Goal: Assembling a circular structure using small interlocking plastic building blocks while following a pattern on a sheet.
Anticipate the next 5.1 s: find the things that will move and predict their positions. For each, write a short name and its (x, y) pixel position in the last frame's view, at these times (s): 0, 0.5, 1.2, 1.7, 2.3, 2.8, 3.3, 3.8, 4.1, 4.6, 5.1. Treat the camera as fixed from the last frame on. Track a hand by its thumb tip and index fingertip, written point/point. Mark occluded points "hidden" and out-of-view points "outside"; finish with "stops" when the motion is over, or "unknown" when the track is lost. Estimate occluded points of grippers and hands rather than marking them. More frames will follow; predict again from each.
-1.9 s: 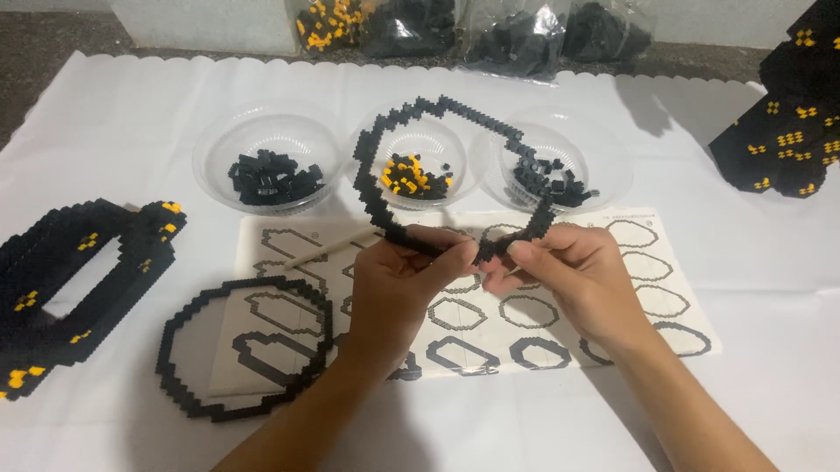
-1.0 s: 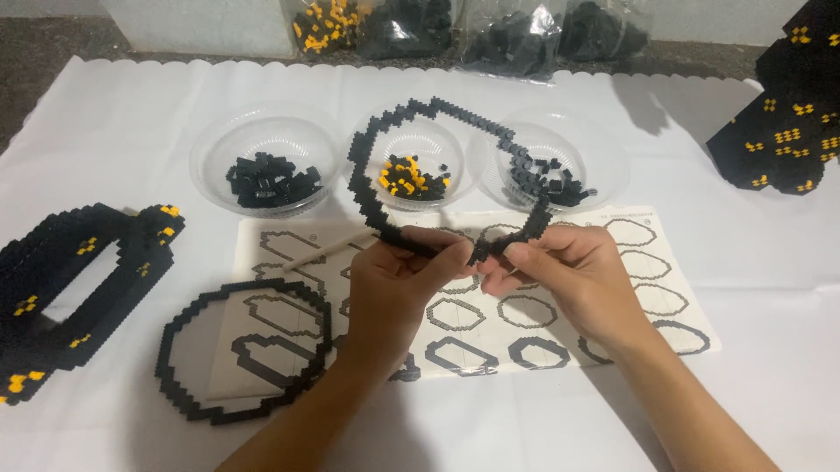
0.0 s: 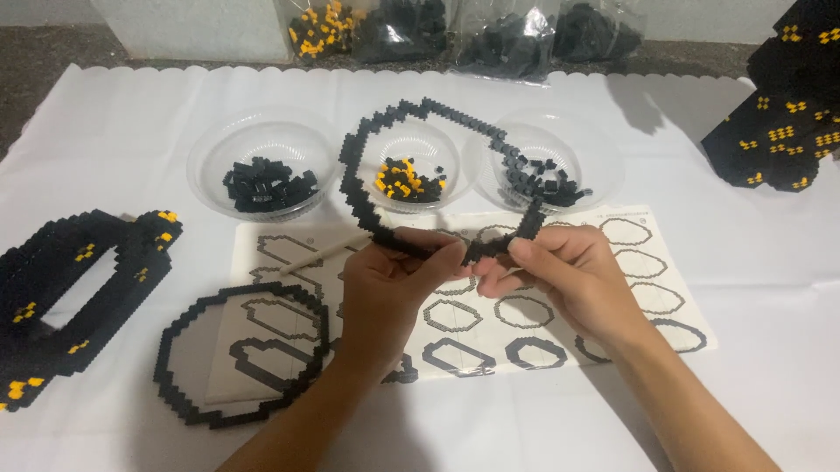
left hand: (466, 258)/(457, 249) (467, 260)/(458, 251) (466, 256)/(454, 244) (466, 255)/(456, 247) (469, 255)/(457, 246) (461, 252)/(453, 247) (470, 255)/(459, 245) (478, 274)/(460, 255) (473, 259)/(456, 241) (473, 256)/(459, 228) (469, 258)/(450, 228)
right hand: (512, 247)/(492, 264) (509, 243)/(486, 262) (502, 239)/(484, 262) (499, 240)/(484, 263) (500, 241)/(482, 261) (479, 266)/(481, 269) (477, 253)/(493, 277) (477, 253)/(479, 275) (478, 252)/(482, 271) (483, 264)/(487, 256) (480, 264)/(483, 254)

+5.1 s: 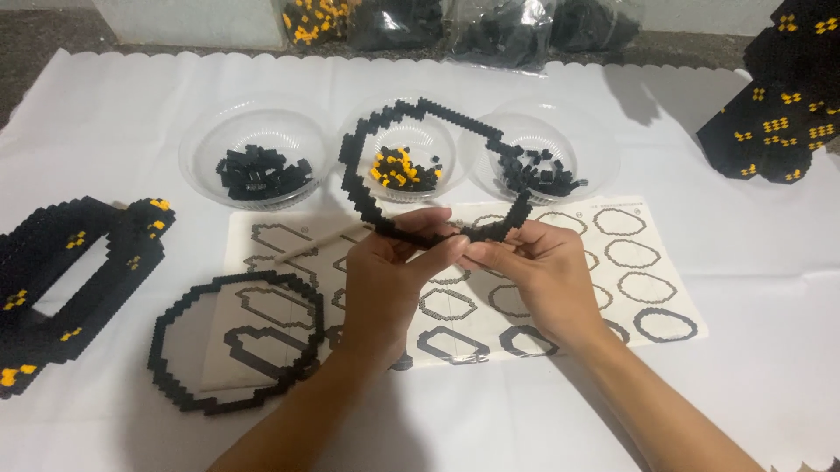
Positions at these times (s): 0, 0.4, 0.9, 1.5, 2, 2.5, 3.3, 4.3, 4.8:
black building-block ring: (436, 173) (436, 166) (432, 170) (431, 173) (433, 167) (431, 167) (431, 169) (432, 165) (417, 159)
right hand: (474, 252)/(478, 242) (476, 249)/(478, 250) (463, 254)/(468, 258) (465, 254)/(471, 263) (473, 249)/(474, 246) (471, 248)/(479, 214) (475, 240)/(469, 232) (476, 236)/(469, 229) (491, 230)/(480, 221)

